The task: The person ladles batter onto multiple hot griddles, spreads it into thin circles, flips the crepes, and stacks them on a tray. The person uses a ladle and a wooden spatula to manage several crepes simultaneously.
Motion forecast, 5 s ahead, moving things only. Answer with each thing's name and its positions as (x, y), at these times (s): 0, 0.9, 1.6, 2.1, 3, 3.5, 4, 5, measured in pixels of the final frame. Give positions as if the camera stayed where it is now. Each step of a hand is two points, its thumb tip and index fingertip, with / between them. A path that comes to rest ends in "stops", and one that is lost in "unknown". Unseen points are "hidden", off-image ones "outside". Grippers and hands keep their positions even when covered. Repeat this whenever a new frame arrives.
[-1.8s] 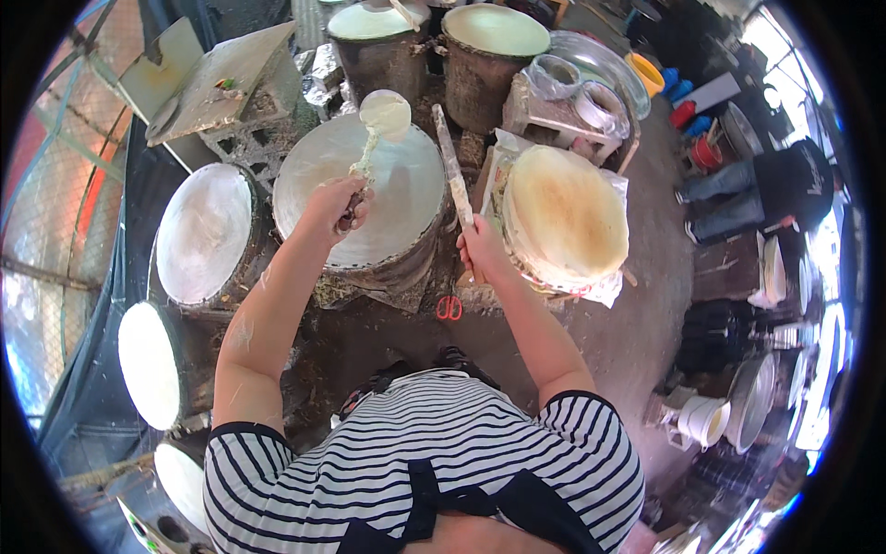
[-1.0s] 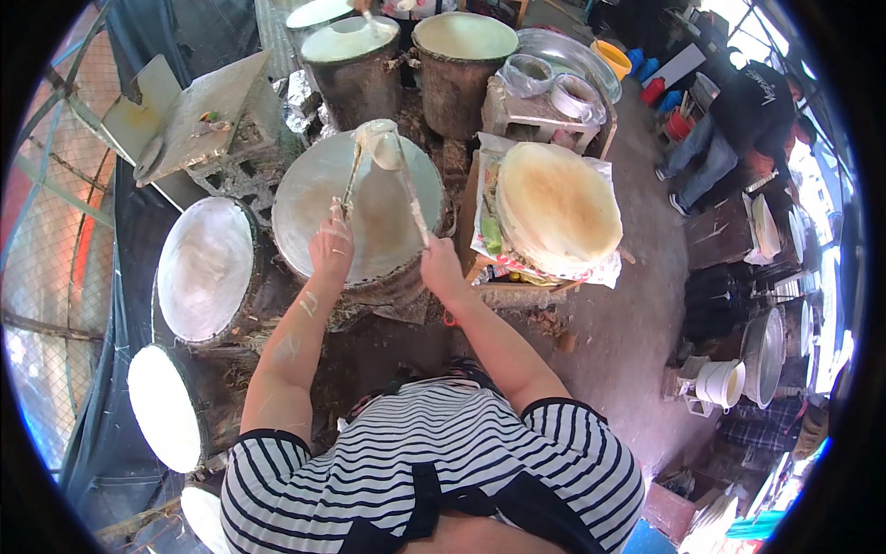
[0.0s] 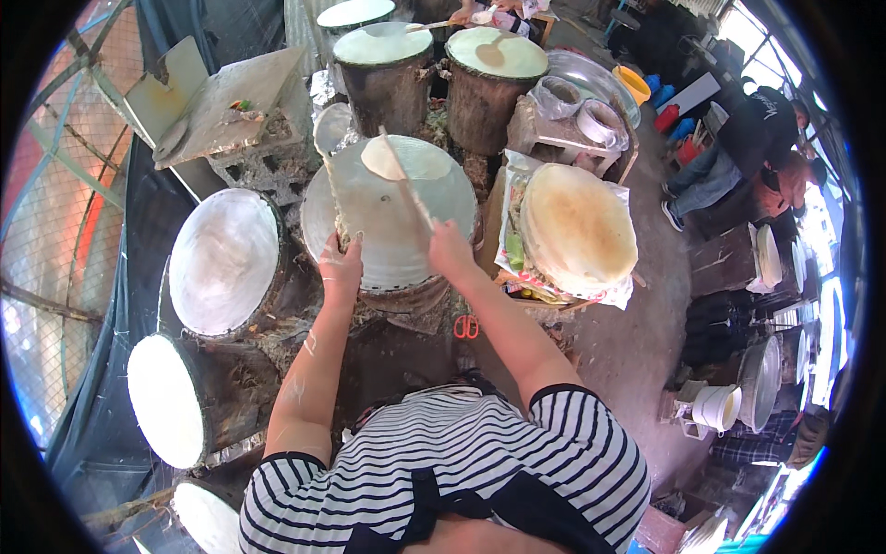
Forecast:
batter-coated metal ladle: (331, 169) (297, 209) (283, 231) (270, 257) (261, 293) (253, 288) (261, 288) (319, 267)
long spatula with wooden handle: (413, 191) (409, 181) (380, 214) (383, 217) (408, 223) (340, 283) (378, 296) (432, 285)
left hand: (356, 237)/(349, 234) (337, 267)/(337, 272) (332, 287)/(334, 289) (322, 301)/(324, 303) (315, 337)/(321, 342) (292, 343)/(295, 345) (294, 344)/(297, 346) (348, 327)/(350, 333)
right hand: (437, 238)/(436, 231) (426, 226)/(423, 215) (426, 235)/(419, 230) (439, 217)/(425, 215) (474, 203)/(458, 199) (350, 306)/(349, 314) (382, 322)/(375, 335) (439, 324)/(437, 334)

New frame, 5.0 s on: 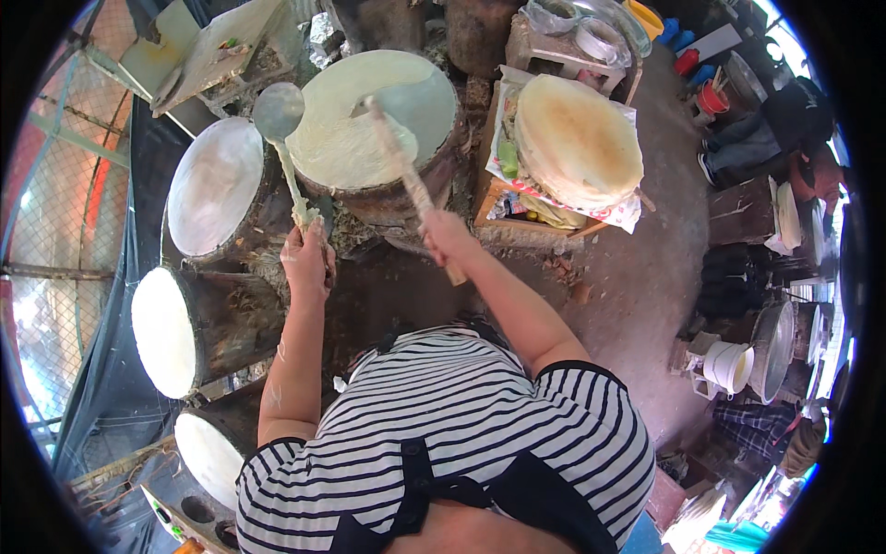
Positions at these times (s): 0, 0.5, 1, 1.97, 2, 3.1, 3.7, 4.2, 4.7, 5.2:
batter-coated metal ladle: (287, 162) (308, 147) (316, 140) (296, 157) (295, 155) (312, 145) (314, 135) (322, 142) (279, 123) (212, 264)
long spatula with wooden handle: (413, 184) (410, 191) (426, 162) (439, 93) (432, 84) (434, 103) (409, 129) (360, 185) (417, 148) (318, 135)
left hand: (315, 220)/(319, 227) (341, 207)/(344, 217) (353, 200)/(359, 212) (330, 206)/(338, 219) (329, 205)/(338, 217) (341, 199)/(348, 207) (335, 186)/(323, 177) (340, 187)/(342, 187) (256, 184)/(259, 201) (238, 299)/(255, 291)
right hand: (420, 225)/(419, 236) (437, 222)/(438, 228) (458, 195)/(461, 195) (467, 106)/(475, 111) (460, 101)/(466, 104) (455, 153)/(452, 131) (431, 155)/(424, 139) (368, 215)/(373, 193) (449, 178)/(441, 155) (368, 170)/(362, 145)

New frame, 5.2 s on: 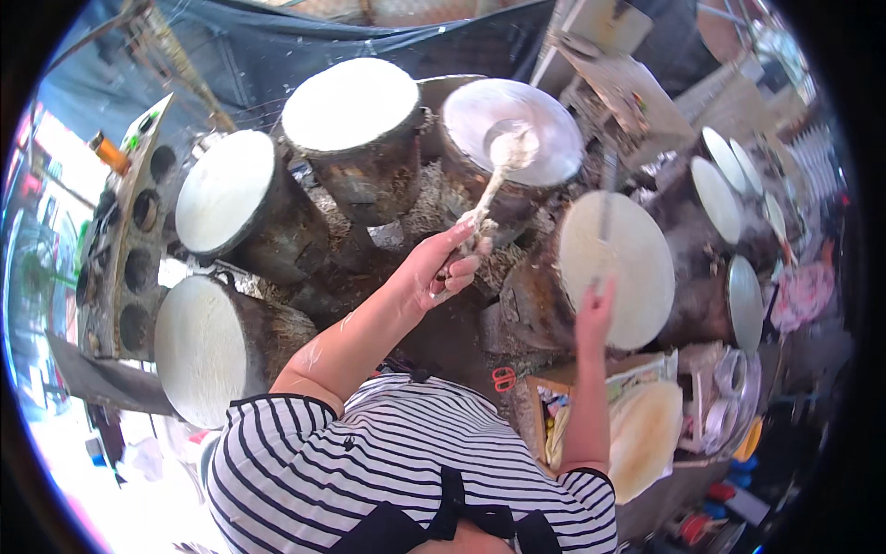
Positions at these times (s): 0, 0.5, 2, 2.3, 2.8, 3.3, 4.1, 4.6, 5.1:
batter-coated metal ladle: (496, 181) (245, 186) (269, 165) (287, 163) (315, 153) (312, 171) (262, 458) (296, 518) (293, 484)
long spatula with wooden handle: (604, 235) (268, 235) (272, 219) (277, 215) (294, 215) (289, 239) (294, 480) (277, 455) (283, 463)
large thin cooked crepe: (349, 104) (349, 104) (494, 88) (604, 302) (691, 407) (668, 400) hidden hidden hidden
left hand: (467, 218)/(479, 234) (257, 233)/(268, 223) (251, 215)/(267, 205) (255, 200)/(272, 199) (275, 186)/(301, 189) (262, 212)/(286, 214) (291, 480)/(298, 472) (311, 514)/(318, 510) (308, 476)/(313, 474)
right hand: (586, 293)/(603, 278) (350, 173)/(345, 163) (507, 29)/(506, 21) (715, 223)/(711, 232) (724, 434)/(731, 426) (607, 439)/(623, 431) (323, 470)/(321, 472) (287, 444)/(288, 440) (290, 446)/(293, 443)

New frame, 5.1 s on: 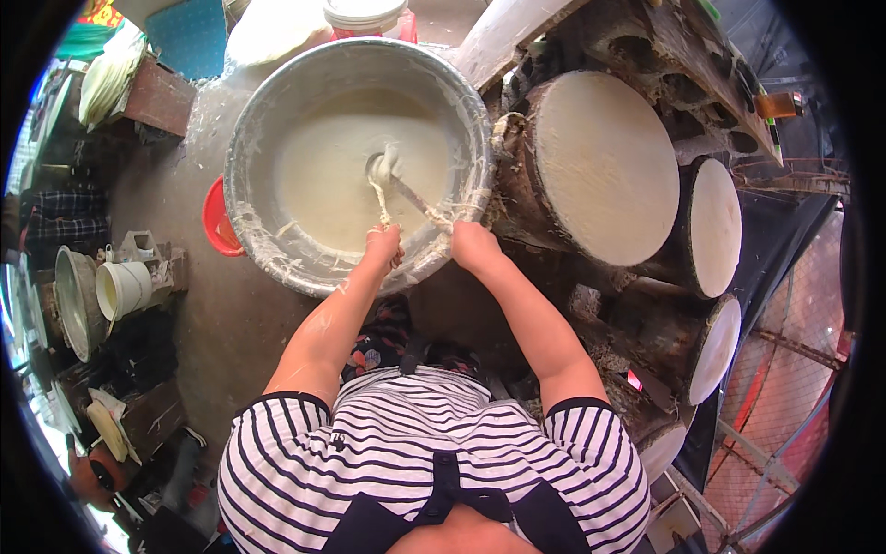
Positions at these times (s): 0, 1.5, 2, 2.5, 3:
batter-coated metal ladle: (381, 195) (664, 339) (664, 500) (633, 494) (646, 485)
long spatula with wooden handle: (431, 212) (639, 396) (592, 492) (598, 479) (608, 482)
left hand: (397, 226)/(395, 229) (615, 365)/(607, 370) (666, 483)/(664, 480) (631, 478)/(632, 474) (646, 455)/(654, 465)
right hand: (462, 239)/(461, 238) (601, 411)/(601, 405) (581, 481)/(582, 478) (595, 465)/(595, 463) (604, 468)/(602, 476)

